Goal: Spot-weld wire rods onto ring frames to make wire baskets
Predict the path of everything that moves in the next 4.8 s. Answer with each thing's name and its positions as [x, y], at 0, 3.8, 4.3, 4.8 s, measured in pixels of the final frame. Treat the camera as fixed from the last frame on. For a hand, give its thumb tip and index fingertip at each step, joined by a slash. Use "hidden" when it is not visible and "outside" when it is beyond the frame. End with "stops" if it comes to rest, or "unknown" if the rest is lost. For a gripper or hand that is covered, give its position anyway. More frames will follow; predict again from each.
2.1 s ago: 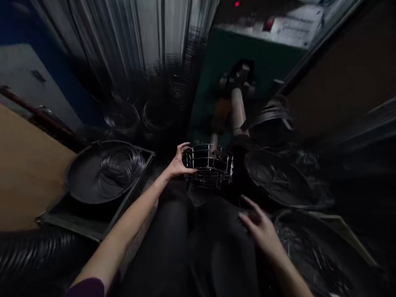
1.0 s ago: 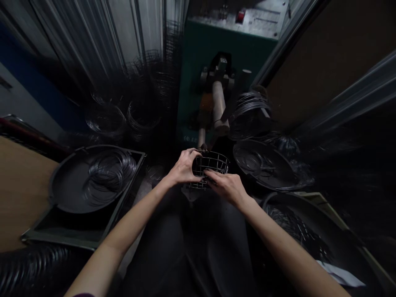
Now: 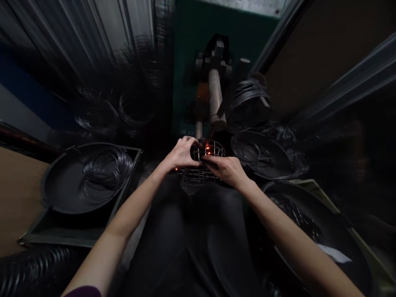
round wire basket: [202, 162] hidden [203, 178] [202, 175]
short wire rods: hidden [274, 232] [234, 213] [204, 180]
right hand: [206, 166]/[203, 159] [277, 234]/[277, 231] [238, 212]/[236, 210] [205, 186]/[201, 176]

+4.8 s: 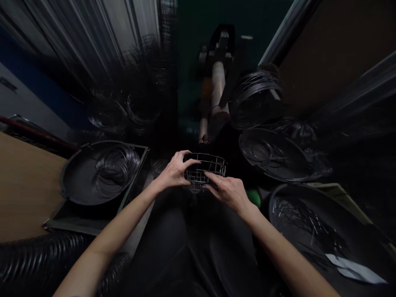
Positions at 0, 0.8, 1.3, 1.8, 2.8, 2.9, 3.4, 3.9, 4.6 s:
round wire basket: [204, 172] [203, 158] [201, 159] [200, 150] [198, 166] [200, 167] [203, 162] [203, 156] [201, 155]
short wire rods: [205, 177] [203, 159] [208, 160] hidden hidden hidden hidden hidden hidden
left hand: [190, 181]/[200, 162] [192, 167]/[199, 146] [194, 164]/[199, 142] [197, 152]/[199, 131] [191, 177]/[195, 159] [194, 176]/[198, 160] [197, 171]/[199, 153] [201, 164]/[201, 145] [201, 154]/[199, 136]
right hand: [206, 182]/[203, 172] [207, 165]/[202, 157] [212, 159]/[210, 156] [212, 144]/[213, 145] [206, 180]/[205, 180] [202, 173]/[201, 173] [207, 171]/[200, 165] [209, 163]/[204, 157] [214, 150]/[215, 150]

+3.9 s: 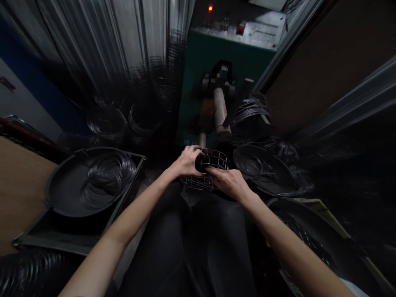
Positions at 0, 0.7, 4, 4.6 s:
round wire basket: hidden hidden [193, 226] [205, 221]
left hand: [203, 177]/[204, 158] [203, 166]/[202, 150] [149, 232]/[151, 214] [183, 202]/[178, 211]
right hand: [211, 176]/[205, 170] [216, 164]/[216, 164] [225, 215]/[223, 211] [259, 112]/[256, 110]

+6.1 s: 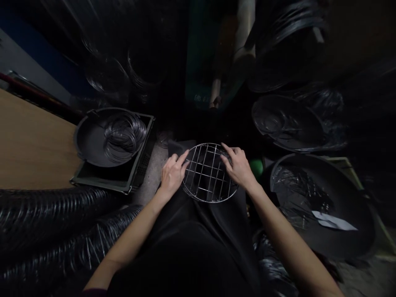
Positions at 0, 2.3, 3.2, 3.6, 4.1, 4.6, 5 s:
left hand: [187, 162]/[187, 150] [86, 126]/[87, 131] [199, 147]/[202, 143] [198, 148]/[203, 144] [196, 150]/[200, 145] [193, 144]/[196, 141] [200, 148]/[203, 142]
right hand: [222, 156]/[221, 144] [261, 162]/[256, 154] [241, 184]/[240, 177] [235, 186]/[237, 178] [221, 202]/[228, 192] [226, 198]/[232, 188] [237, 183]/[241, 175]

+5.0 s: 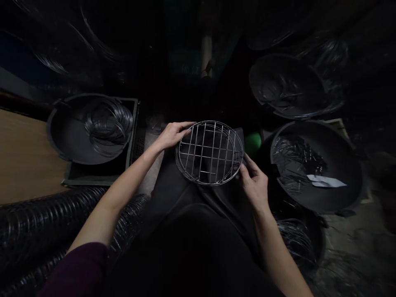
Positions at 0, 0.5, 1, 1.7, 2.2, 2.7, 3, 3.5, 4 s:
round wire basket: [210, 153] [210, 153] [213, 150] [226, 146] [240, 128] [220, 132] [215, 134] [218, 117] [220, 90]
short wire rods: hidden hidden hidden hidden [295, 161] [279, 153] [246, 156] [212, 130] [214, 105]
left hand: [195, 130]/[197, 122] [195, 131]/[199, 124] [195, 130]/[197, 124] [212, 119]/[214, 99] [208, 140]/[223, 110] [207, 150]/[207, 116] [205, 150]/[208, 122] [203, 136]/[207, 110] [200, 116]/[206, 85]
right hand: [240, 162]/[242, 152] [235, 167]/[236, 160] [210, 181]/[233, 167] unknown

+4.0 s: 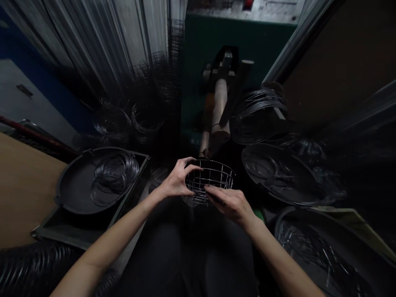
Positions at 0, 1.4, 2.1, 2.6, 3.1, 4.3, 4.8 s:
round wire basket: [209, 181] [202, 167] [199, 161] [201, 184] [207, 173] [201, 166] [204, 158]
left hand: [194, 193]/[201, 170] [198, 168]/[201, 146] [185, 171]/[175, 145] [195, 196]/[198, 175] [201, 184]/[203, 163] [203, 161]/[203, 138] [187, 172]/[179, 144]
right hand: [210, 195]/[202, 189] [217, 162]/[220, 166] [236, 244]/[232, 240] [202, 192]/[200, 186] [210, 183]/[205, 174] [216, 159]/[217, 159] [277, 242]/[281, 247]

